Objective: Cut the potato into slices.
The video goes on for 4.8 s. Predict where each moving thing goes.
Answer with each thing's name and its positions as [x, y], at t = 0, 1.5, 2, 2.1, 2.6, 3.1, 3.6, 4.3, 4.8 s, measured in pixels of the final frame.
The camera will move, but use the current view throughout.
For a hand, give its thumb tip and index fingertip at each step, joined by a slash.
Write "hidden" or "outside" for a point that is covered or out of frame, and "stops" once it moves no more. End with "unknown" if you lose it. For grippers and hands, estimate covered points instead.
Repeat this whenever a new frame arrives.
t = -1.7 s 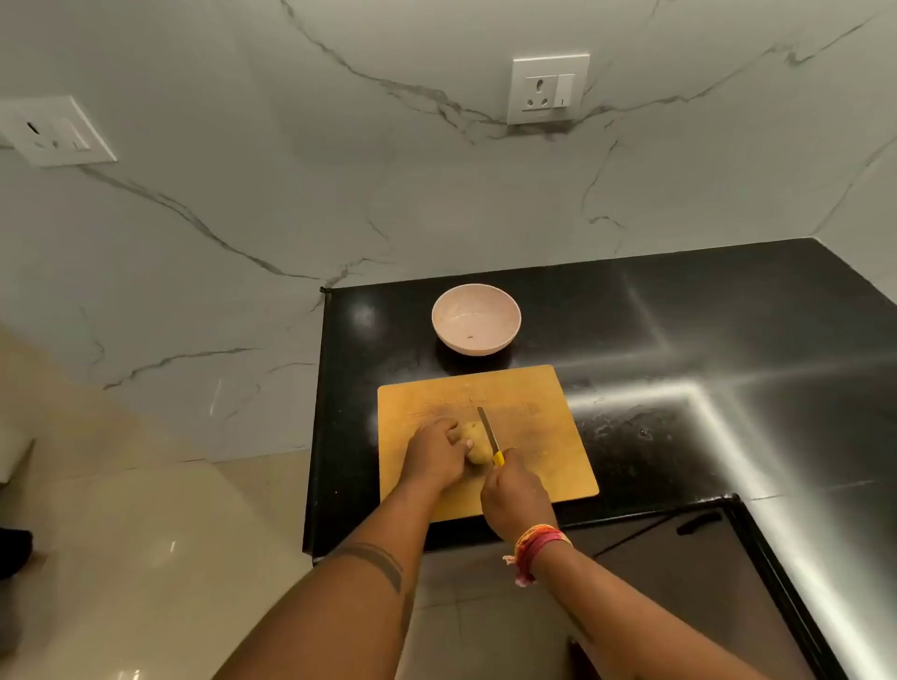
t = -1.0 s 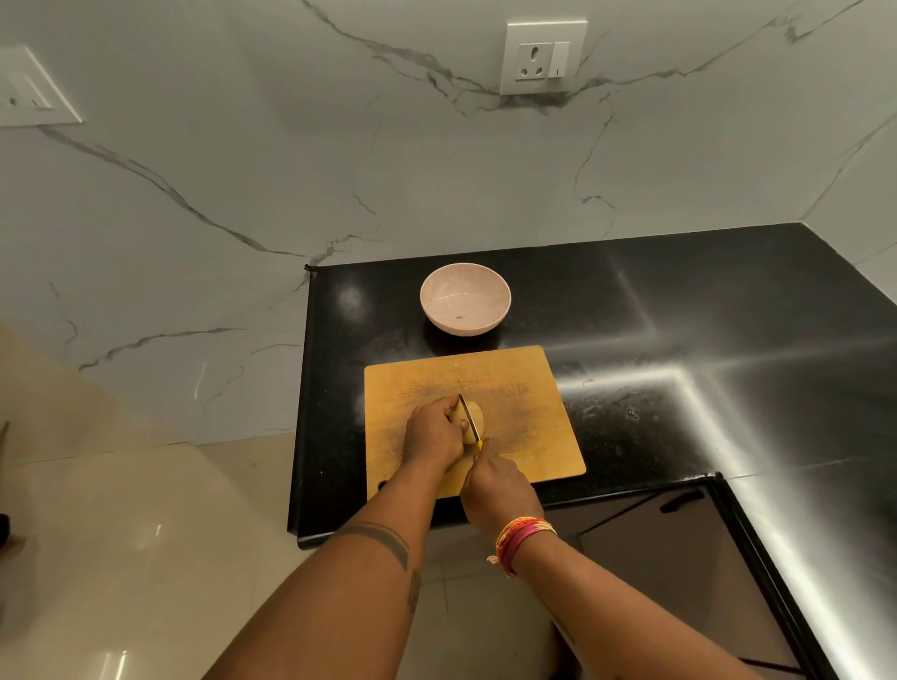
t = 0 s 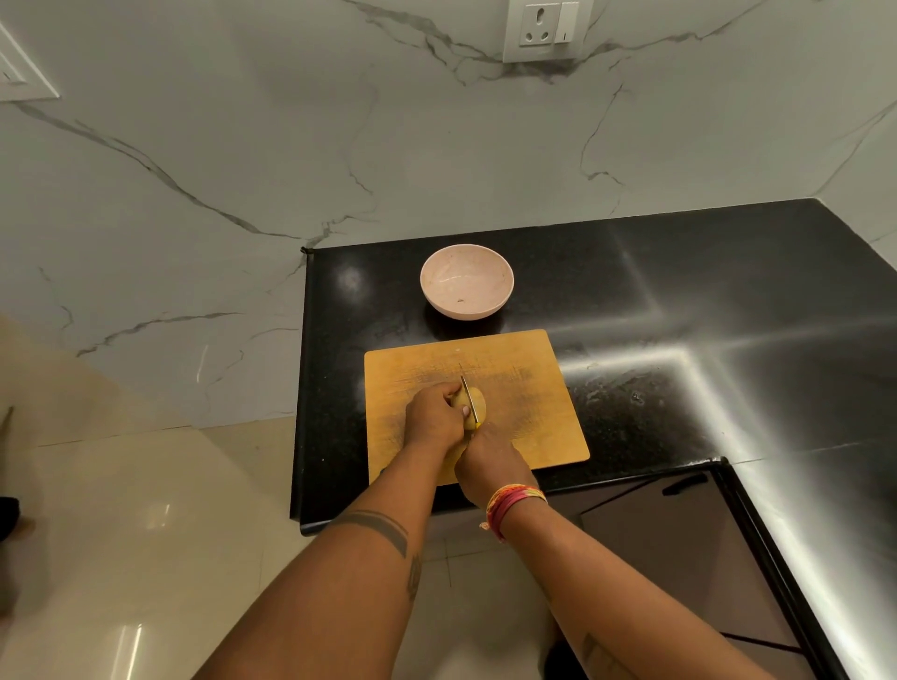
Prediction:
yellow-handled knife: [471, 405] [485, 443] [487, 441] [485, 438] [475, 423] [460, 415] [462, 426] [460, 422] [455, 415]
potato: [471, 407] [475, 402] [477, 403] [471, 402] [449, 413] stops
left hand: [462, 408]/[454, 381] [460, 404]/[451, 381] [476, 414]/[458, 386] [468, 415]/[451, 383] [445, 418]/[452, 396] [444, 417]/[450, 397] [445, 416]/[449, 399] [440, 413]/[447, 401] [440, 413]/[449, 408]
right hand: [472, 442]/[464, 445] [489, 488]/[492, 491] [487, 470]/[489, 483] [485, 466]/[487, 481] [480, 452]/[482, 453] [471, 448]/[470, 436] [475, 473]/[472, 463] [469, 460]/[466, 459] [469, 458]/[459, 451]

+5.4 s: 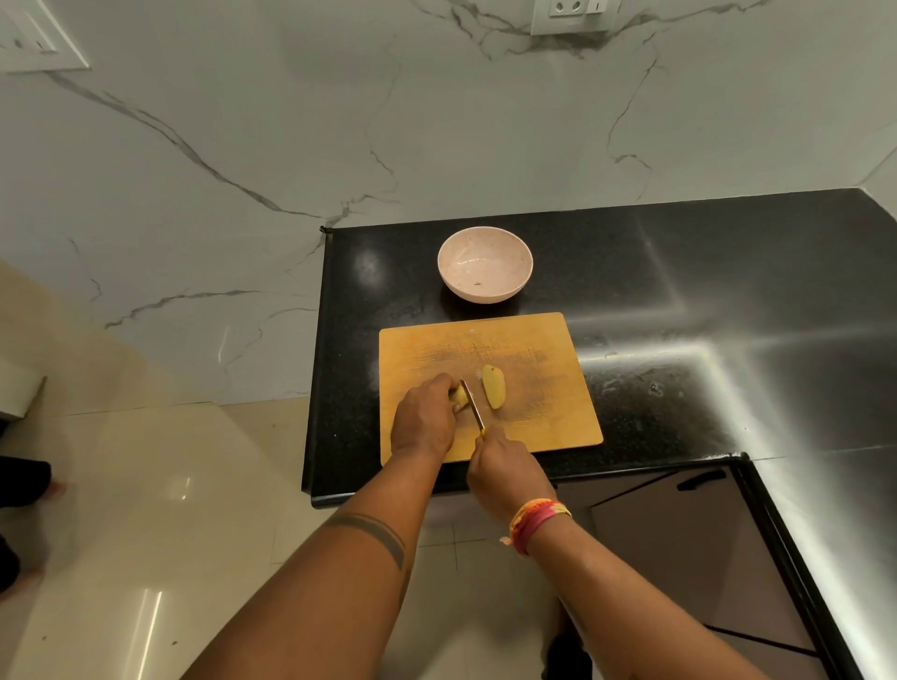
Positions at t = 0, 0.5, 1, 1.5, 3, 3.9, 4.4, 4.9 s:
yellow-handled knife: [475, 411] [460, 388] [484, 434] [461, 395] [454, 390] [455, 402] [451, 394] [473, 434]
right hand: [483, 445]/[481, 451] [469, 427]/[456, 425] [492, 467]/[492, 480] [466, 430]/[465, 425] [462, 434]/[449, 440] [464, 443]/[460, 447] [457, 445]/[446, 444] [477, 468]/[479, 482]

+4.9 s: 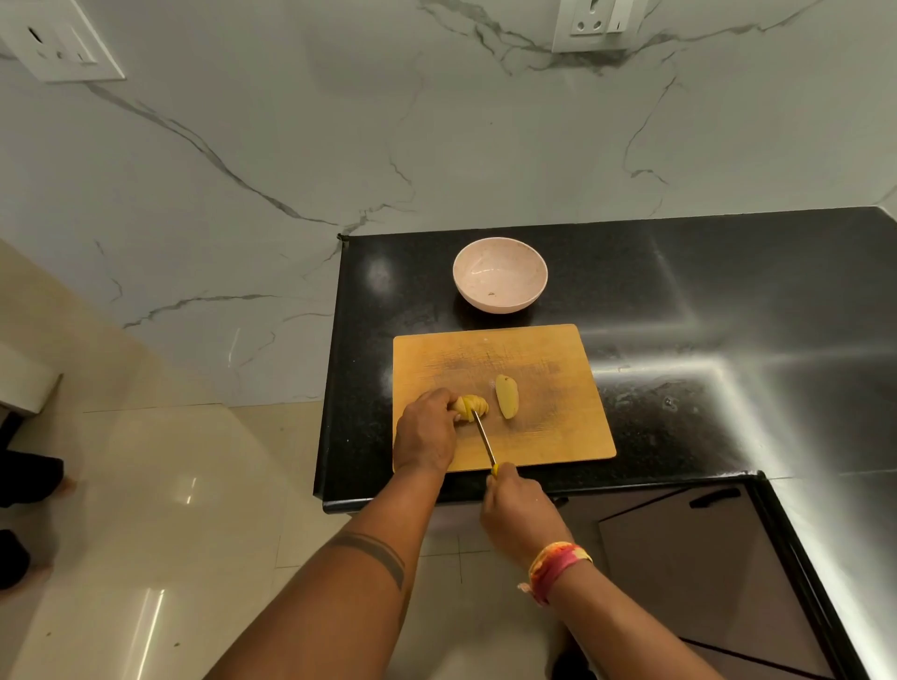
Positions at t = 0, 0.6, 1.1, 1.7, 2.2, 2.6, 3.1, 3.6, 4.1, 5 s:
yellow-handled knife: [486, 443] [460, 403] [477, 447] [465, 419] [458, 408] [479, 453] [459, 420] [456, 415] [469, 448] [452, 416]
right hand: [490, 478]/[491, 492] [467, 444]/[460, 444] [483, 486]/[485, 496] [468, 454]/[468, 462] [464, 457]/[454, 452] [483, 487]/[484, 502] [464, 453]/[465, 463] [462, 456]/[461, 464] [474, 485]/[478, 496] [459, 455]/[458, 470]

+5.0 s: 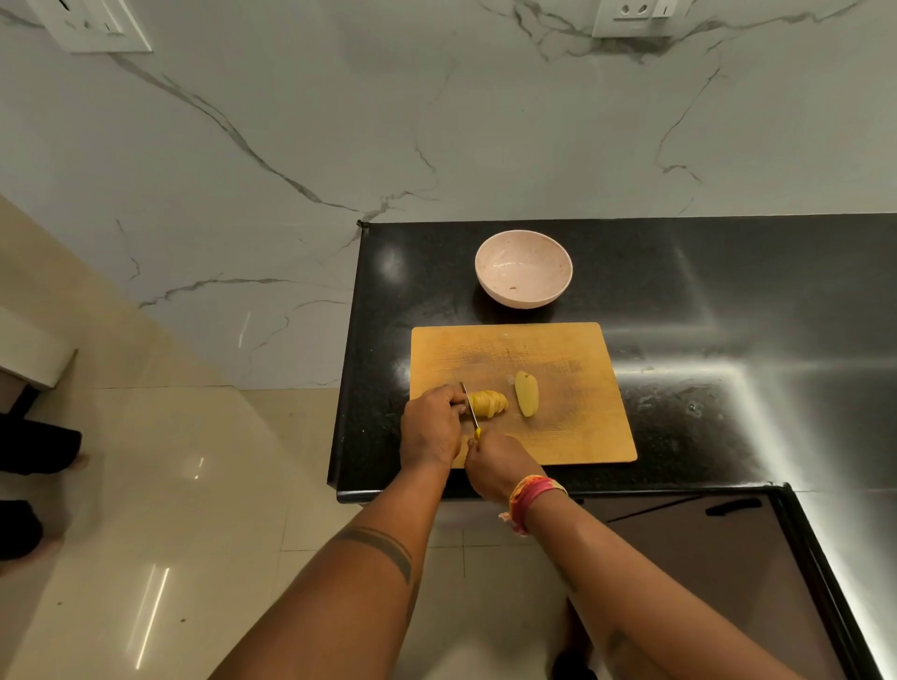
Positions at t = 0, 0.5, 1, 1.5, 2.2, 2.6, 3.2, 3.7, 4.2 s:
yellow-handled knife: [471, 411] [482, 443] [497, 432] [495, 428] [489, 420] [473, 409] [484, 438] [469, 409] [477, 432]
potato: [486, 404] [485, 405] [473, 406] [469, 406] stops
right hand: [477, 451]/[475, 466] [486, 478]/[490, 490] [497, 461]/[498, 476] [499, 455]/[501, 465] [495, 450]/[495, 443] [483, 442]/[479, 438] [491, 476]/[490, 479] [482, 446]/[478, 442] [486, 472]/[485, 474]

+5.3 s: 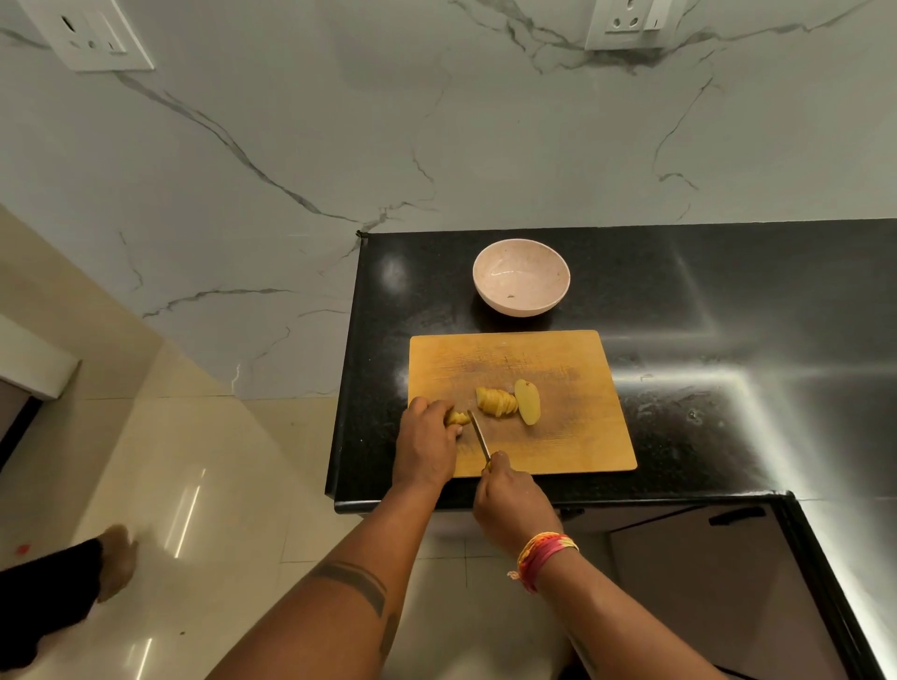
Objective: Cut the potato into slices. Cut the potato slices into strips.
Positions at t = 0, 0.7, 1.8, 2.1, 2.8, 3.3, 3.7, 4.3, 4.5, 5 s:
yellow-handled knife: [481, 437] [469, 431] [469, 444] [461, 436] [474, 456] [468, 424] [464, 392] [497, 411] [498, 415] [495, 418]
potato: [458, 416] [458, 420] [455, 420] [456, 417] [457, 418] [458, 404] [453, 369] [494, 402] [495, 401] [487, 401]
left hand: [457, 421]/[449, 397] [452, 416]/[453, 402] [450, 419]/[448, 408] [448, 418]/[449, 409] [449, 415]/[447, 399] [453, 404]/[456, 391] [444, 368]/[449, 357] [476, 397]/[483, 377] [483, 403]/[486, 380] [483, 405]/[479, 384]
right hand: [486, 473]/[484, 479] [477, 470]/[474, 474] [473, 483]/[471, 493] [469, 475]/[467, 480] [482, 491]/[482, 500] [473, 464]/[474, 461] [466, 430]/[463, 432] [496, 441]/[492, 451] [498, 446]/[494, 455] [496, 452]/[493, 459]

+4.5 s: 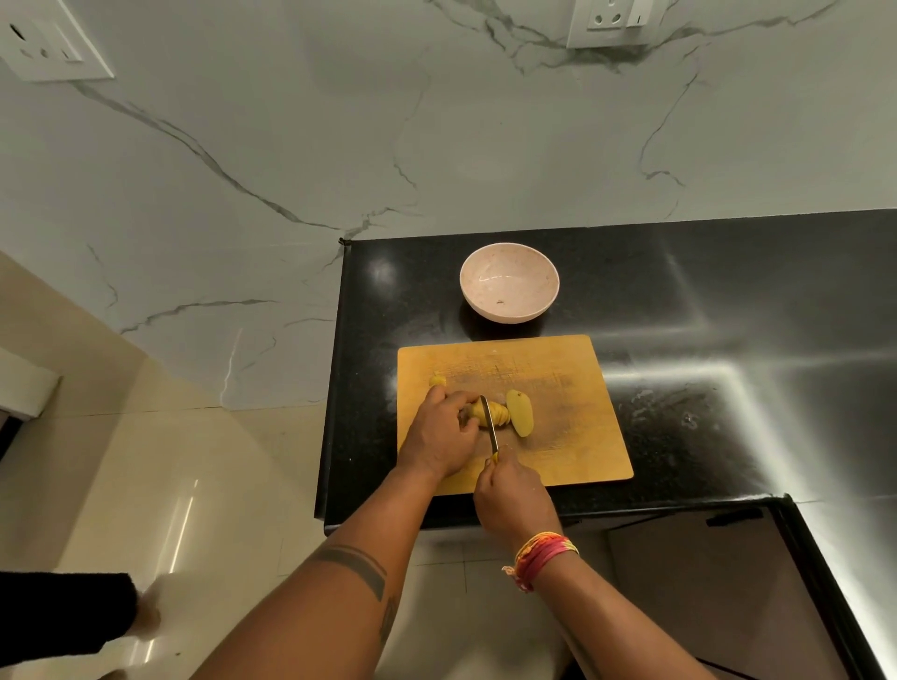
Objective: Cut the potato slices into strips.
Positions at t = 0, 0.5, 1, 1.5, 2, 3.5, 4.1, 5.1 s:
yellow-handled knife: [491, 429] [487, 433] [472, 455] [458, 441] [456, 438] [453, 442] [477, 464] [470, 460]
potato: [486, 414] [479, 414] [447, 430] stops
left hand: [475, 416]/[477, 392] [475, 418]/[470, 396] [450, 439]/[443, 415] [449, 433]/[444, 408] [446, 430]/[446, 413] [439, 428]/[441, 414] [444, 429]/[437, 409] [445, 420]/[438, 410]
right hand: [491, 462]/[487, 471] [489, 469]/[486, 475] [476, 488]/[476, 497] [466, 485]/[465, 477] [462, 488]/[460, 473] [461, 492]/[458, 489] [484, 503]/[482, 513] [477, 495]/[477, 502]

